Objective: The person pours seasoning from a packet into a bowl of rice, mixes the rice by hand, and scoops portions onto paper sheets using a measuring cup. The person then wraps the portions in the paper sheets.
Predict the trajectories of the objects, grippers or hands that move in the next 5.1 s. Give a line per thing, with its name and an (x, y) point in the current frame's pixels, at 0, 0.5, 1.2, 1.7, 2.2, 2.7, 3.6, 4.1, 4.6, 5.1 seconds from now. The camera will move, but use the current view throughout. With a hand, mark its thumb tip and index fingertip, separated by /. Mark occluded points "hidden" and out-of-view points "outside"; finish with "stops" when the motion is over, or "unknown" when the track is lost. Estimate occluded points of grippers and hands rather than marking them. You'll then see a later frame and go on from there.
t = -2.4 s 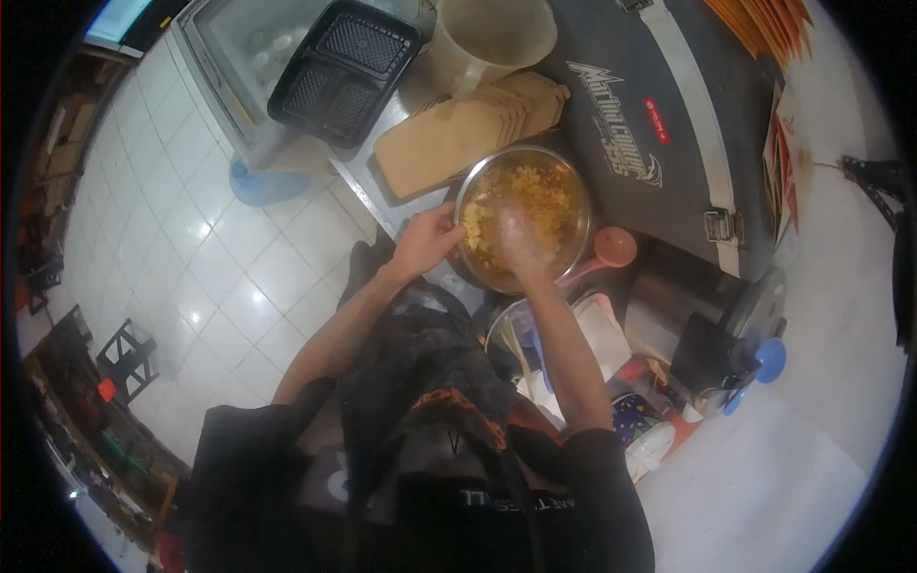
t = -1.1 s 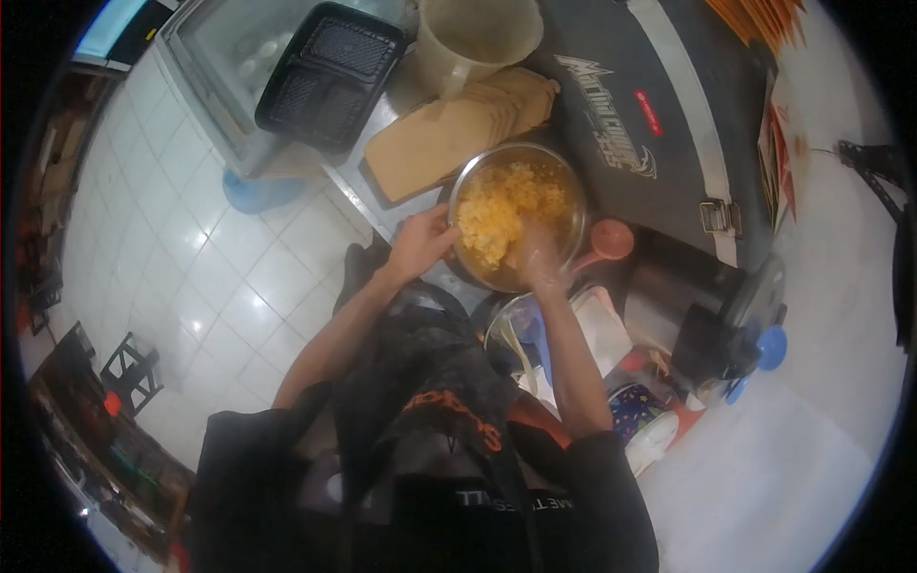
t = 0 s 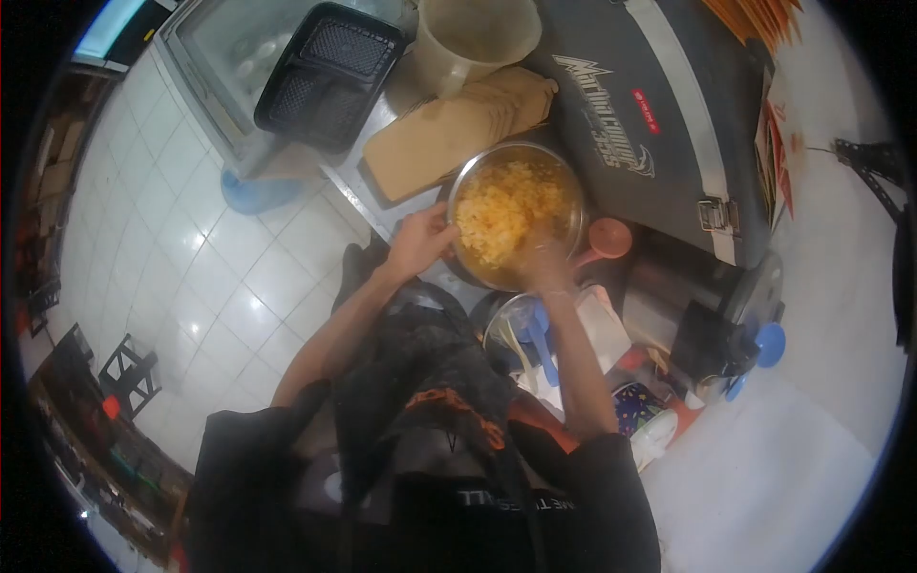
right hand: (519, 249)/(529, 240) (503, 248)/(524, 226) (520, 204)/(529, 190) (508, 225)/(508, 216) (516, 258)/(521, 235) (531, 228)/(534, 207) (518, 235)/(529, 221) (506, 222)/(528, 201) (522, 227)/(524, 199) (525, 223)/(525, 206)

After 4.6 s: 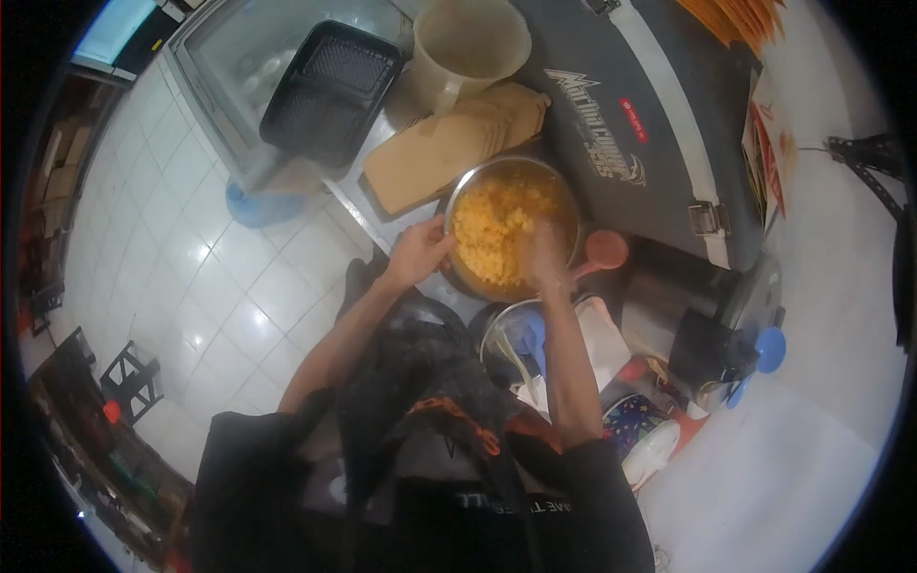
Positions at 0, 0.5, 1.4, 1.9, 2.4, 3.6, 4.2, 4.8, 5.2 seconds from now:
yellow seasoned rice: (499, 229) (500, 230) (488, 245) (501, 226) (505, 215) (495, 222) (512, 211) (496, 219) (498, 218)
right hand: (518, 238)/(520, 211) (521, 235)/(522, 218) (501, 249)/(501, 244) (477, 254)/(512, 234) (480, 252)/(498, 257) (509, 224)/(508, 208) (479, 237)/(484, 220) (508, 237)/(502, 220) (495, 230)/(502, 220)

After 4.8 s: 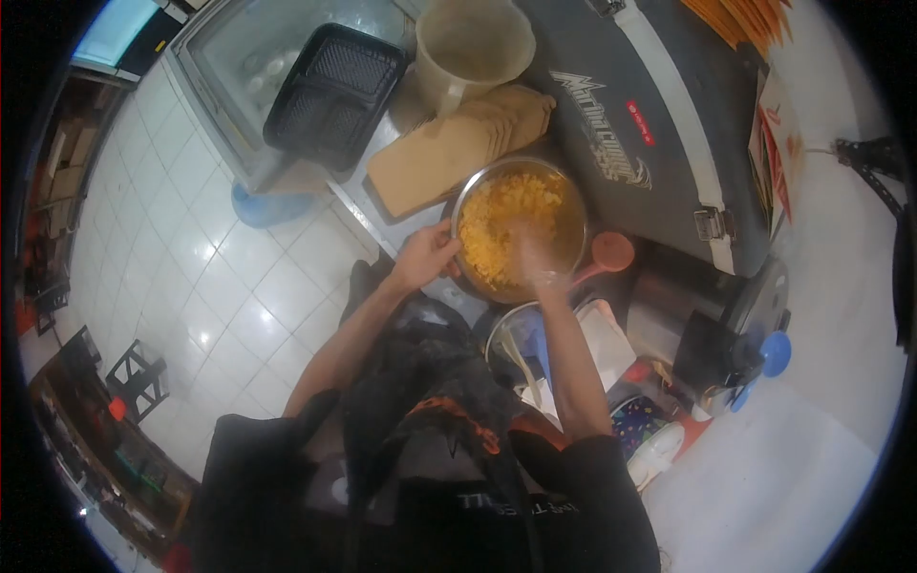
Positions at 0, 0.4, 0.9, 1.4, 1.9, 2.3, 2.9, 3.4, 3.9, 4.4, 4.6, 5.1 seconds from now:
yellow seasoned rice: (502, 222) (503, 221) (500, 233) (498, 241) (495, 244) (494, 243) (498, 238) (504, 235) (505, 233) (504, 231) (505, 232) (503, 223)
right hand: (513, 240)/(507, 223) (500, 233)/(507, 223) (518, 217)/(523, 208) (518, 220)/(513, 219) (497, 218)/(497, 218) (498, 224)/(498, 212) (511, 222)/(515, 214) (513, 243)/(522, 229) (520, 252)/(532, 231) (528, 251)/(528, 234) (525, 251)/(527, 234) (508, 249)/(509, 244)

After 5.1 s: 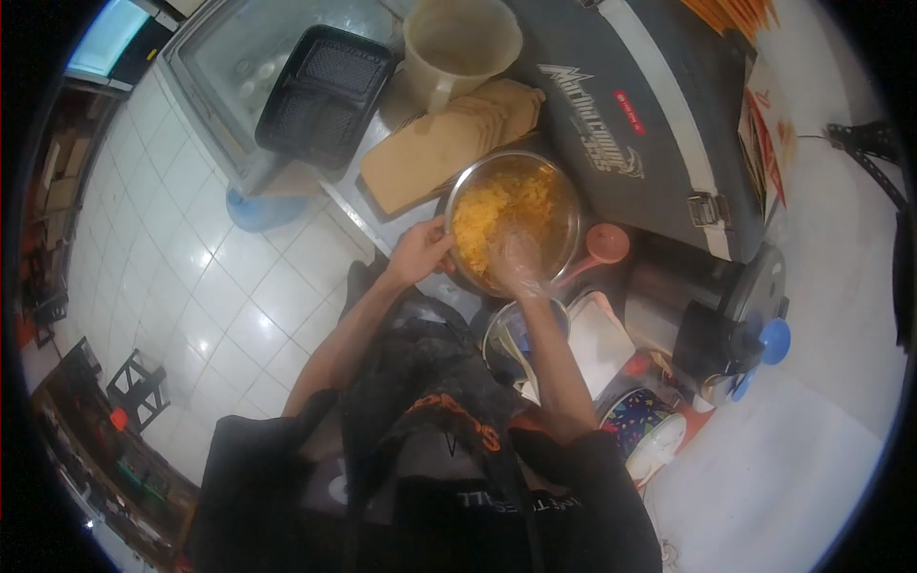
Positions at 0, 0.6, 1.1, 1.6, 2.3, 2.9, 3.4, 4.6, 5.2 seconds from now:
yellow seasoned rice: (496, 218) (491, 236) (494, 241) (493, 237) (500, 224) (499, 227) (490, 232) stops
left hand: (452, 237)/(460, 227) (452, 237)/(458, 231) (455, 237)/(462, 230) (453, 238)/(460, 231) (455, 237)/(461, 229) (454, 237)/(462, 232) (456, 236)/(462, 227) (456, 235)/(464, 225) (445, 244)/(435, 219)
right hand: (502, 243)/(503, 238) (506, 212)/(514, 210) (513, 201)/(520, 204) (530, 226)/(538, 228) (487, 252)/(490, 257) (490, 266)/(494, 267) (539, 213)/(542, 213) (497, 254)/(504, 254) (530, 253)/(533, 246)

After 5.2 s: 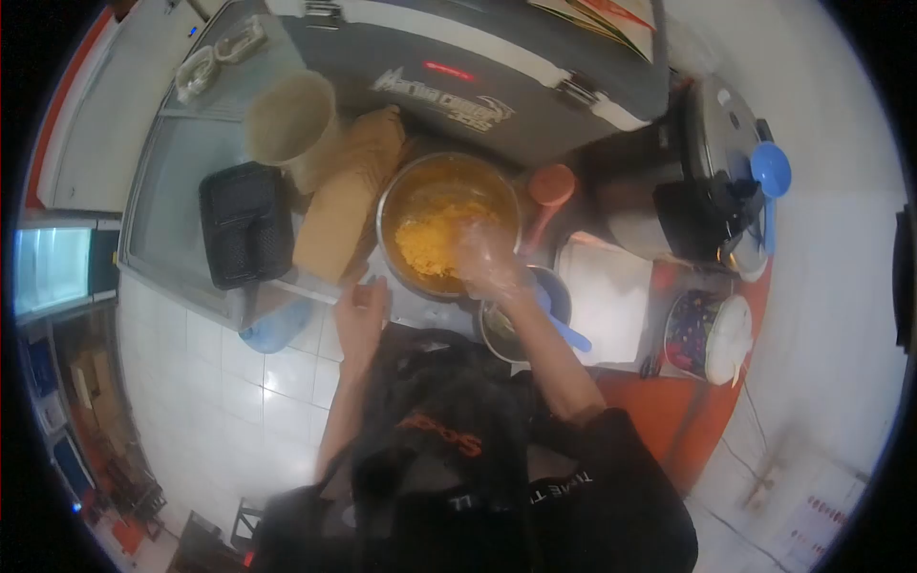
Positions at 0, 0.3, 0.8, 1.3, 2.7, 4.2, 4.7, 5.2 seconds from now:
pink measuring cup: (550, 189) (550, 189) (554, 179) (608, 201) (377, 258) (412, 239) stops
yellow seasoned rice: (436, 239) (417, 230) (417, 230) (417, 230) (434, 223) (452, 228) (455, 227) (461, 238)
left hand: (384, 283)/(369, 266) (554, 255)/(544, 225) (547, 232)/(555, 203) (574, 236)/(574, 215) (419, 290)/(406, 280) (402, 272)/(398, 271) stops
right hand: (457, 246)/(461, 237) (467, 271)/(470, 255) (491, 302)/(484, 280) (495, 292)/(485, 275) (432, 254)/(428, 238) (444, 273)/(459, 231) (453, 259)/(447, 253) (468, 223)/(474, 217)

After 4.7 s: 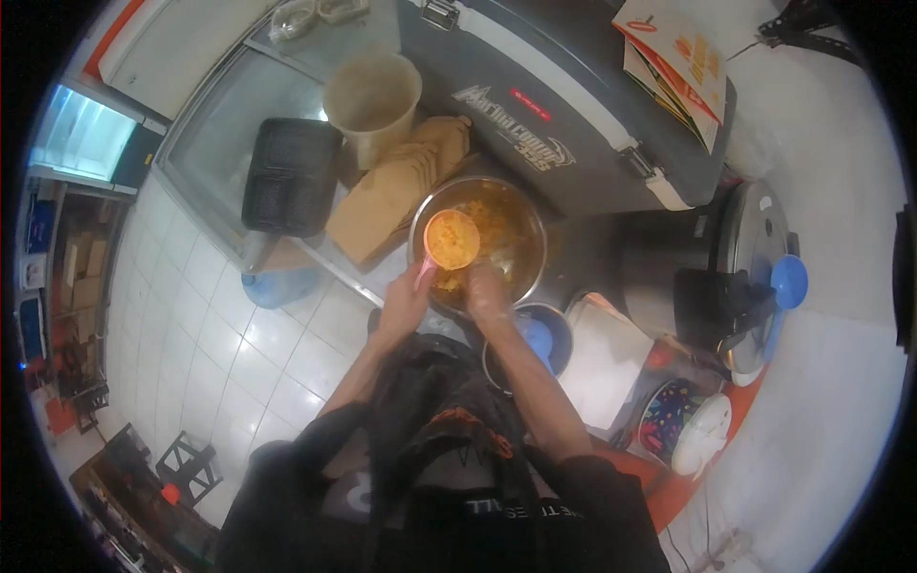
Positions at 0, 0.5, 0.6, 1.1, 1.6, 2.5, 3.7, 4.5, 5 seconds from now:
pink measuring cup: (450, 242) (448, 244) (453, 248) (451, 260) (455, 254) (446, 246) (458, 254) (441, 244) (426, 244)
yellow seasoned rice: (484, 251) (487, 263) (488, 261) (469, 234) (485, 243) (474, 269) (484, 260) (473, 261) (473, 261)
left hand: (432, 270)/(424, 266) (430, 273)/(427, 273) (433, 275)/(428, 271) (444, 287)/(441, 285) (440, 283)/(435, 287) (424, 270)/(424, 278) (434, 280)/(441, 287) (421, 273)/(427, 288) (408, 274)/(420, 278)
right hand: (475, 279)/(470, 271) (501, 249)/(507, 246) (495, 244)/(507, 233) (455, 278)/(461, 250) (485, 277)/(486, 250) (494, 240)/(495, 230) (485, 286)/(483, 270) (528, 254)/(530, 248) (544, 237)/(541, 231)

